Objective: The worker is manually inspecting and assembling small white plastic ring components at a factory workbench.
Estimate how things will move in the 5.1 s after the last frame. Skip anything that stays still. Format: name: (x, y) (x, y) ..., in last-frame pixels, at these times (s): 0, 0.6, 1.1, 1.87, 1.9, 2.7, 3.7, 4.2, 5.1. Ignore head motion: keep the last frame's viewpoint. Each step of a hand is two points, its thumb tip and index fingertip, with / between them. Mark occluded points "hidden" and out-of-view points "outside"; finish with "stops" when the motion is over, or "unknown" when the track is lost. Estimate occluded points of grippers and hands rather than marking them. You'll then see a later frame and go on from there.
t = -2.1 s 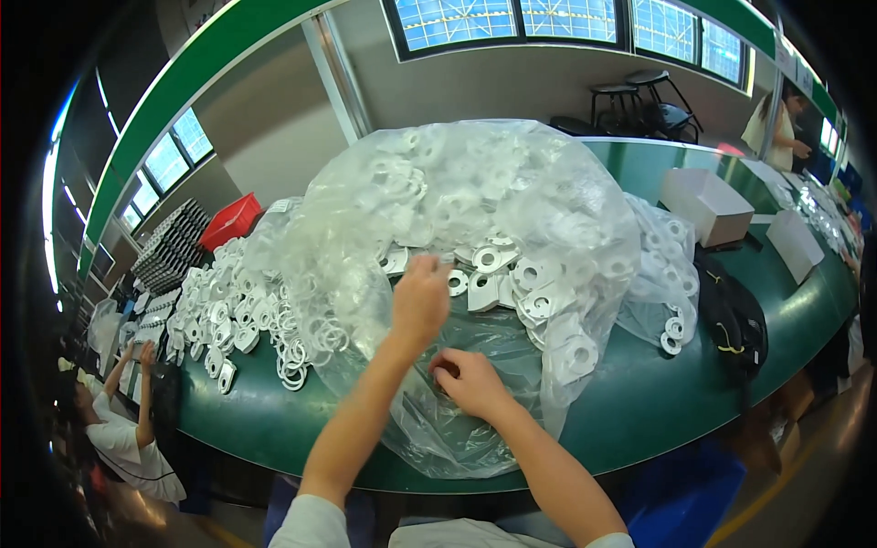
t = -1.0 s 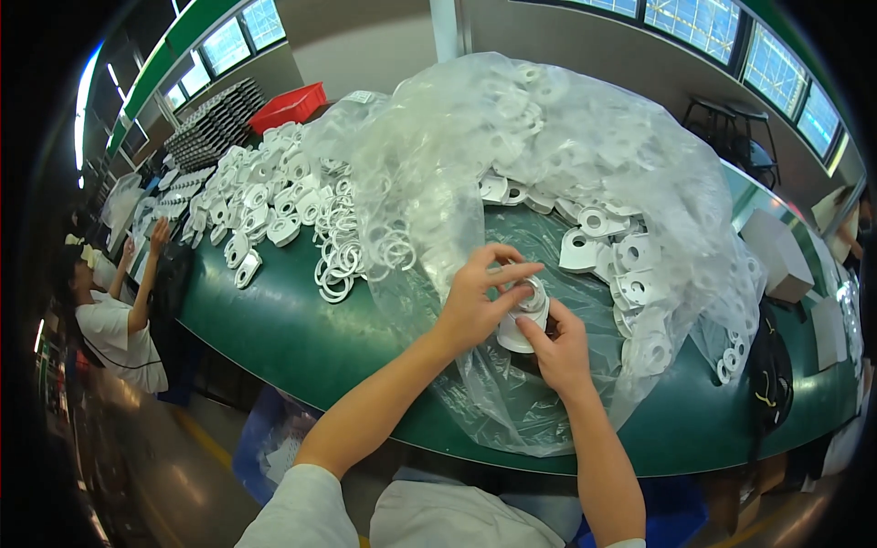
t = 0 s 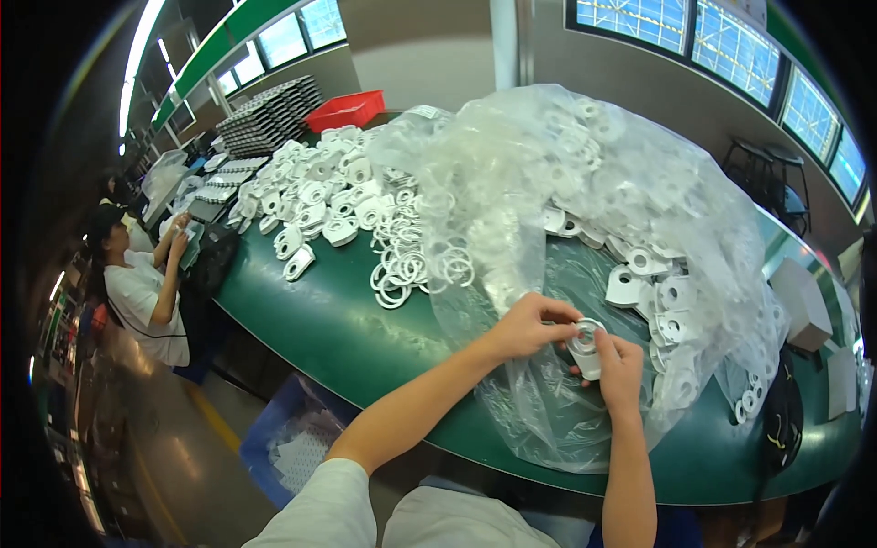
left hand: (573, 333)/(582, 323) (576, 344)/(584, 323) (576, 325)/(576, 322) (572, 339)/(586, 306) (571, 337)/(586, 304) (570, 327)/(578, 309) (581, 344)/(584, 326) outside (391, 300)/(383, 284)
right hand: (598, 331)/(582, 342) (593, 334)/(581, 340) (578, 347)/(575, 336) (573, 351)/(580, 328) (572, 351)/(580, 327) (573, 349)/(579, 327) (572, 353)/(576, 333) stops

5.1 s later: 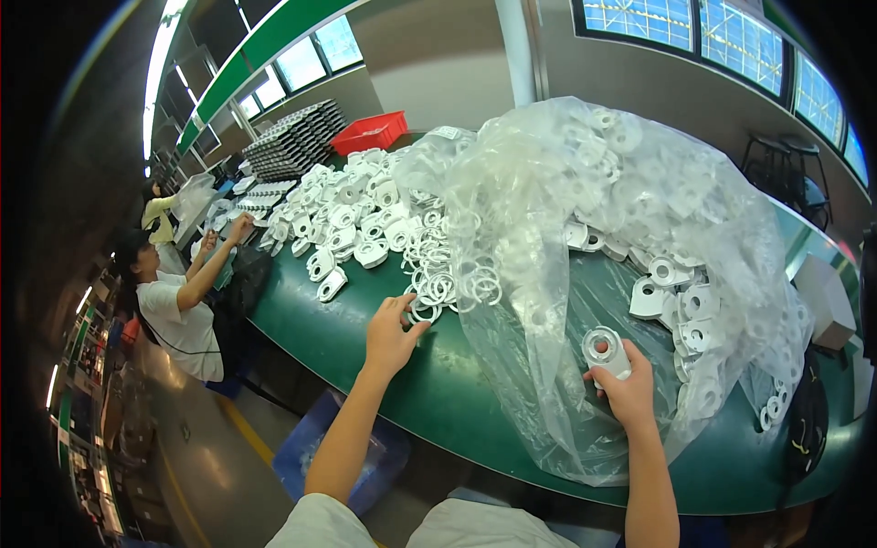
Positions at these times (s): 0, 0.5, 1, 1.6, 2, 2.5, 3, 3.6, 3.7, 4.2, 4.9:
white plastic housing with round hole: (607, 355) (604, 355) (603, 354) (609, 353) (626, 341) (640, 339) (619, 348) (612, 348) (615, 349) stops
white plastic collar ring: (602, 347) (599, 345) (597, 345) (604, 343) (624, 328) (641, 327) (617, 333) (607, 334) (611, 335) (614, 335) (622, 332)
white plastic C-shaped clip ring: (422, 310) (426, 312) (408, 293) (386, 269) (473, 295) (591, 330) (616, 326) (610, 330) (614, 331) (617, 331) (624, 327)
left hand: (423, 319)/(414, 304) (420, 313)/(415, 305) (395, 293)/(392, 291) (373, 271)/(378, 273) (558, 300)/(559, 292) (574, 341)/(590, 325) (595, 348)/(614, 339) (587, 357)/(612, 347) (588, 358)/(614, 349) (590, 362)/(616, 352) (600, 335)/(608, 318)
right hand: (595, 369)/(599, 350) (595, 369)/(597, 350) (593, 369)/(596, 350) (600, 365)/(601, 345) (621, 352)/(621, 329) (635, 347)/(635, 326) (615, 355)/(612, 333) (607, 359)/(604, 334) (609, 358)/(606, 334) (612, 355)/(608, 336) (640, 336)/(618, 332)

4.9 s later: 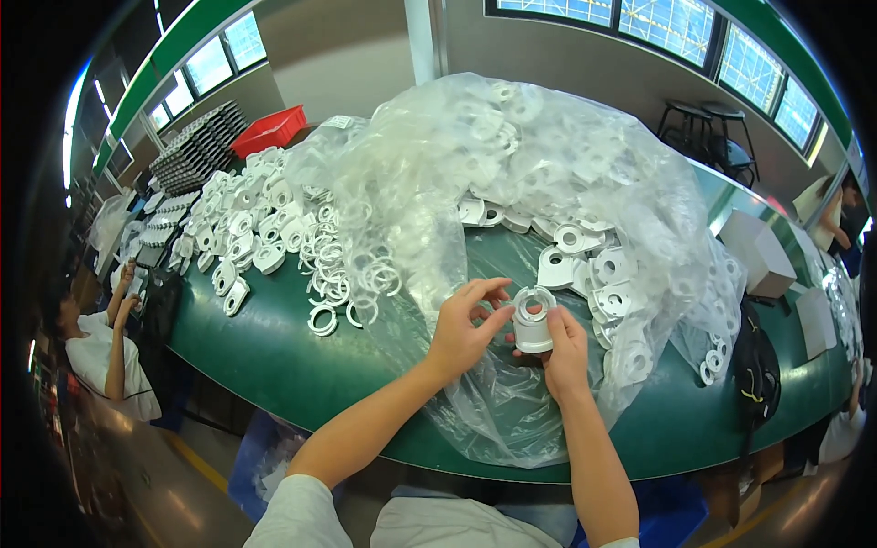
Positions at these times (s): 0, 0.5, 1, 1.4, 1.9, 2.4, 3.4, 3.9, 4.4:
white plastic housing with round hole: (533, 322) (532, 331) (527, 332) (527, 334) (529, 332) (528, 333) (518, 335) (517, 349) (524, 335)
white plastic collar ring: (533, 307) (535, 316) (528, 317) (526, 319) (527, 317) (528, 318) (517, 319) (516, 338) (522, 321)
white plastic C-shaped clip ring: (534, 301) (534, 309) (530, 310) (530, 311) (531, 309) (531, 311) (519, 315) (517, 330) (522, 317)
left hand: (508, 313)/(515, 295) (516, 317)/(519, 306) (509, 311)/(514, 307) (509, 312)/(513, 309) (510, 314)/(520, 310) (509, 312)/(516, 311) (507, 315)/(514, 303) (509, 324)/(510, 317) (512, 323)/(522, 301)
right hand: (553, 308)/(529, 307) (534, 319)/(523, 310) (531, 317)/(517, 313) (549, 309)/(520, 315) (538, 313)/(519, 313) (533, 316)/(521, 315) (527, 320)/(514, 323) (529, 322)/(522, 338) (543, 314)/(527, 327)

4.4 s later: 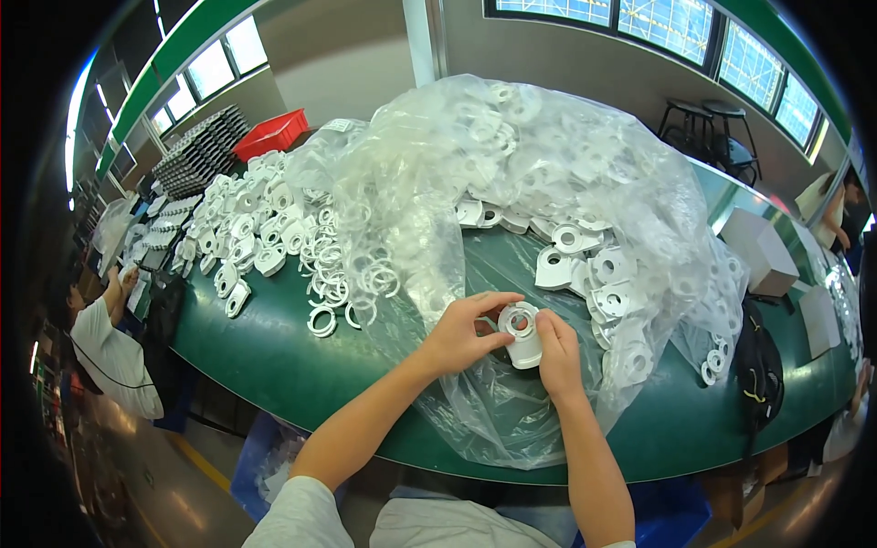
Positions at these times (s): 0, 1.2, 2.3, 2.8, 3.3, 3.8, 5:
white plastic housing with round hole: (522, 336) (521, 329) (526, 330) (516, 345) (521, 334) (250, 245) hidden
white plastic collar ring: (519, 322) (521, 317) (522, 317) (513, 332) (515, 322) (247, 242) hidden
white plastic C-shaped clip ring: (519, 318) (521, 312) (522, 313) (514, 326) (514, 317) (246, 240) hidden
white plastic housing with round hole: (554, 269) (554, 269) (554, 269) (554, 269) (554, 269) (554, 269) (525, 314)
left hand: (510, 324)/(519, 301) (513, 336)/(513, 318) (501, 315)/(511, 308) (507, 318)/(514, 313) (502, 337)/(507, 296) (236, 256)/(224, 238) (692, 373)/(700, 367)
right hand: (540, 314)/(525, 328) (522, 335)/(520, 317) (527, 334)/(526, 316) (529, 332)/(518, 334) (547, 314)/(529, 321) (544, 318)/(526, 330) (520, 305)/(513, 295)

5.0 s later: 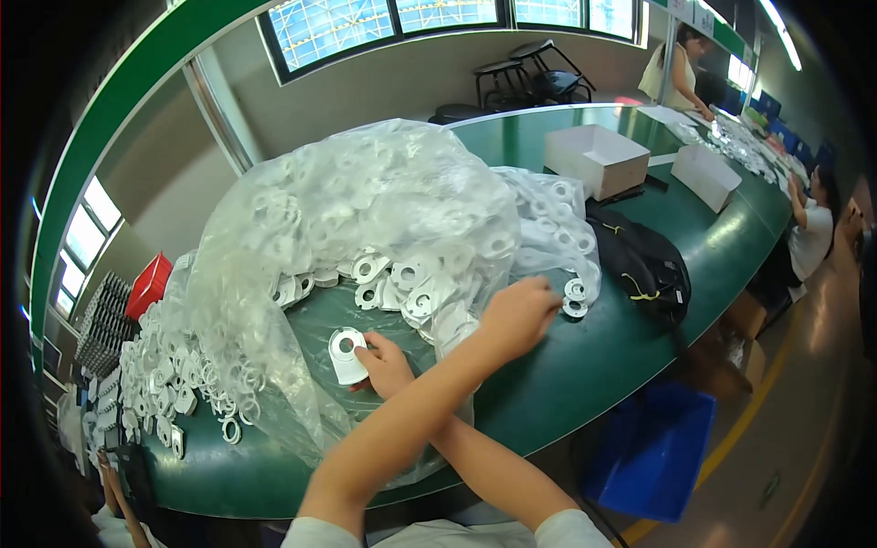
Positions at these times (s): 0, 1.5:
white plastic housing with round hole: (348, 356) (338, 377)
white plastic collar ring: (574, 307) (346, 358)
left hand: (552, 316)/(558, 305) (348, 367)/(339, 349)

